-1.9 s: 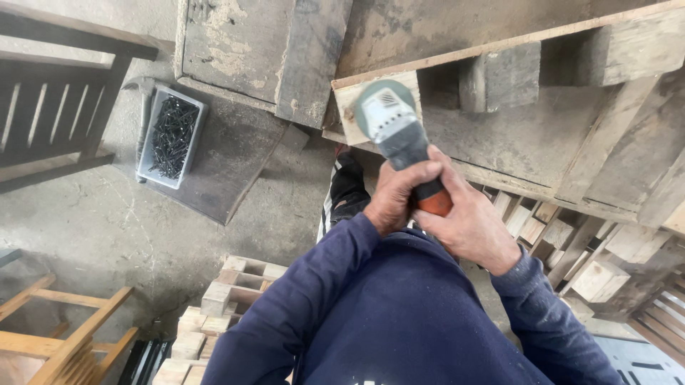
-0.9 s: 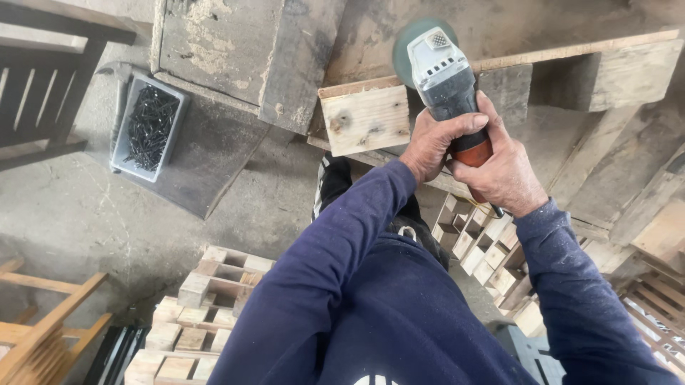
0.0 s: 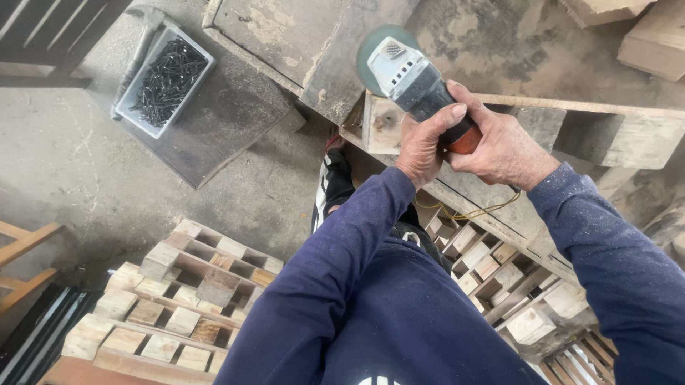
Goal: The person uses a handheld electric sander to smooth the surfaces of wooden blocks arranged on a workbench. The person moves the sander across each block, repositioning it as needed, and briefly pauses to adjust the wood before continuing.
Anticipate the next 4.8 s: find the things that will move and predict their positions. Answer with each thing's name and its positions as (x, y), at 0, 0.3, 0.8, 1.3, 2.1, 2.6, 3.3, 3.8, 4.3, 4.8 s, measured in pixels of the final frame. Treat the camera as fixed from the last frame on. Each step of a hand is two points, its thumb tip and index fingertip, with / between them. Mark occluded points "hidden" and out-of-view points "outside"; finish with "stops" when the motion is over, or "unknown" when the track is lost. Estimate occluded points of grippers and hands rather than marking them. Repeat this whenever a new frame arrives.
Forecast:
grey and orange electric sander with green disc: (422, 93) (370, 100) (533, 123) (598, 121) (570, 107) (534, 103) (500, 98) (489, 74) (476, 69) (464, 64)
left hand: (456, 110)/(453, 96) (410, 116)/(405, 96) (563, 155)/(552, 132) (635, 144)/(619, 125) (615, 125)/(598, 107) (580, 122)/(567, 105) (548, 113)/(531, 95) (534, 87)/(518, 72) (524, 71)/(508, 60) (511, 66)/(494, 56)
right hand: (449, 159)/(453, 81) (409, 166)/(404, 91) (524, 194)/(570, 126) (591, 187)/(634, 122) (586, 169)/(601, 98) (563, 164)/(566, 92) (538, 157)/(532, 85) (526, 136)/(520, 60) (522, 123)/(504, 48) (510, 118)/(491, 43)

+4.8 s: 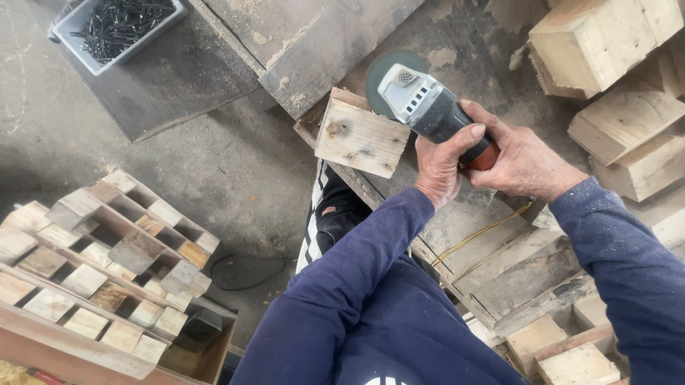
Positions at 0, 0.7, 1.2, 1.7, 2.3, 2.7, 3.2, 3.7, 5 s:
grey and orange electric sander with green disc: (437, 113) (529, 192) (590, 215) (591, 217) (616, 239) (543, 274) (501, 256) (497, 260) (491, 265)
left hand: (475, 131)/(466, 114) (551, 234)/(542, 210) (610, 246)/(596, 226) (610, 246)/(596, 227) (631, 279)/(614, 252) (563, 307)/(552, 289) (517, 287)/(510, 273) (510, 289)/(501, 275) (511, 289)/(501, 274)
right hand: (467, 177)/(467, 100) (496, 253)/(553, 210) (563, 266)/(615, 228) (573, 271)/(618, 223) (580, 291)/(625, 253) (516, 321)/(558, 285) (477, 309)/(520, 272) (470, 310)/(519, 275) (468, 306)/(517, 275)

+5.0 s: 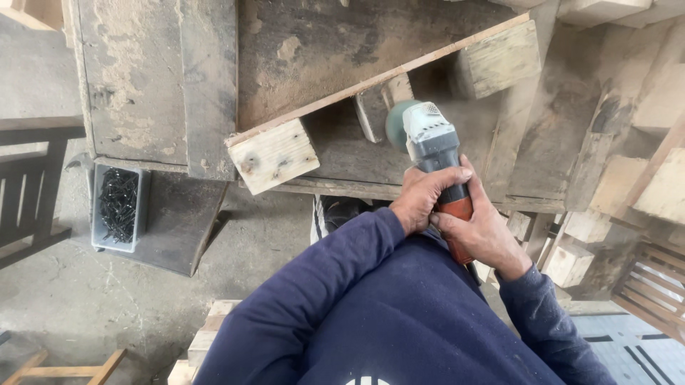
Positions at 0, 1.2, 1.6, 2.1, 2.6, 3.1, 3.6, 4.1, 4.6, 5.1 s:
grey and orange electric sander with green disc: (435, 157) (400, 165) (390, 158) (398, 176) (400, 173) (407, 181) (404, 160) (423, 193) (422, 187) (435, 175)
left hand: (464, 163)/(461, 157) (428, 170)/(426, 160) (418, 169)/(420, 160) (427, 178)/(425, 164) (427, 184)/(427, 173) (434, 198)/(433, 186) (428, 179)/(429, 170) (448, 214)/(447, 201) (450, 212)/(446, 197) (462, 199)/(459, 186)
right hand: (436, 209)/(467, 146) (410, 220)/(430, 148) (406, 222)/(421, 147) (411, 227)/(430, 156) (413, 230)/(434, 161) (413, 240)/(440, 176) (408, 223)/(438, 159) (417, 247)/(452, 192) (422, 246)/(450, 191) (430, 230)/(463, 177)

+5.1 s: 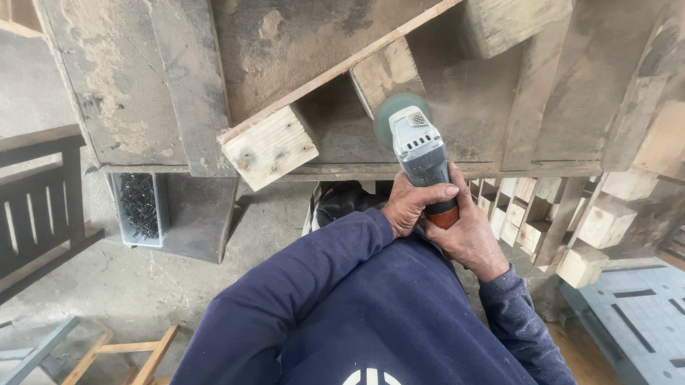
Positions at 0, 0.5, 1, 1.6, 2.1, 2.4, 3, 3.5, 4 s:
grey and orange electric sander with green disc: (423, 163) (434, 155) (457, 142) (417, 141) (443, 129) (455, 122) (412, 130) (430, 129) (455, 124)
left hand: (452, 189)/(451, 172) (462, 182)/(462, 165) (484, 170)/(484, 152) (446, 165)/(446, 151) (472, 154)/(472, 140) (483, 144)/(485, 133) (441, 152)/(442, 139) (459, 149)/(458, 136) (481, 151)/(482, 139)
right hand: (422, 222)/(455, 162) (435, 215)/(468, 155) (449, 204)/(493, 145) (422, 208)/(452, 141) (444, 194)/(480, 129) (452, 185)/(494, 123) (419, 197)/(447, 127) (432, 194)/(466, 127) (447, 194)/(490, 129)

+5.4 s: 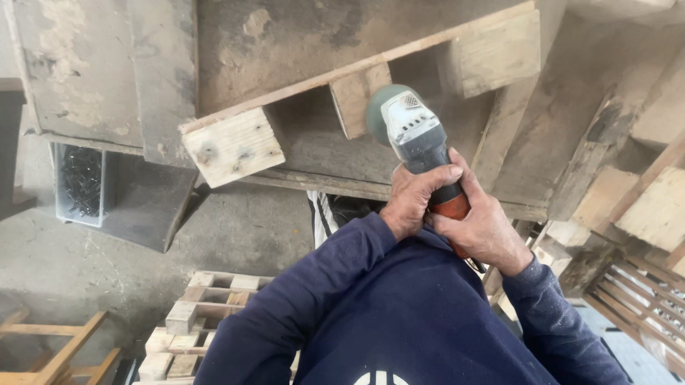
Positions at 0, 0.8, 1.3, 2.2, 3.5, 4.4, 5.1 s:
grey and orange electric sander with green disc: (422, 152) (418, 155) (420, 176) (400, 165) (406, 164) (408, 130) (420, 141)
left hand: (453, 172)/(451, 160) (449, 172)/(444, 160) (452, 191)/(448, 178) (428, 184)/(427, 169) (431, 176)/(435, 160) (435, 151)/(440, 146) (448, 149)/(450, 141)
right hand: (433, 219)/(458, 148) (428, 219)/(452, 148) (431, 235)/(454, 166) (412, 230)/(435, 156) (412, 224)/(445, 148) (409, 201)/(447, 127) (420, 201)/(457, 126)

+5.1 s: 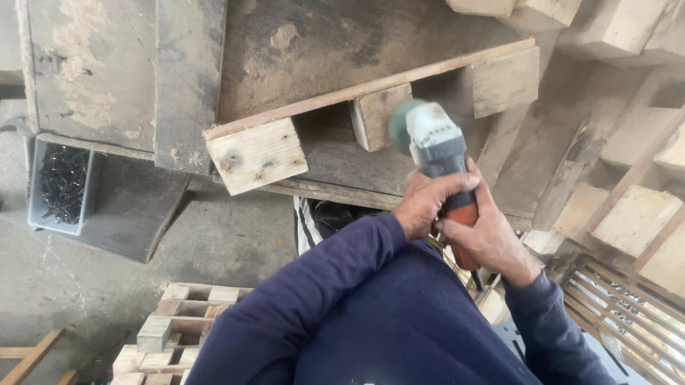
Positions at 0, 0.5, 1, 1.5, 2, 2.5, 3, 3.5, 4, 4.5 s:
grey and orange electric sander with green disc: (442, 164) (451, 159) (452, 148) (455, 146) (461, 155) (473, 190) (456, 180) (462, 140) (450, 180) (417, 159)
left hand: (471, 174)/(467, 165) (479, 180)/(475, 172) (483, 165)/(477, 160) (485, 158)/(479, 150) (493, 166)/(485, 156) (508, 207)/(498, 193) (492, 191)/(483, 179) (495, 150)/(486, 139) (484, 190)/(476, 177) (449, 170)/(443, 157)
right hand: (441, 220)/(475, 153) (450, 222)/(483, 157) (463, 215)/(485, 148) (473, 211)/(482, 139) (484, 218)/(492, 145) (490, 251)/(505, 181) (485, 238)/(485, 168) (482, 197)/(490, 125) (474, 235)/(478, 164) (444, 218)/(448, 143)

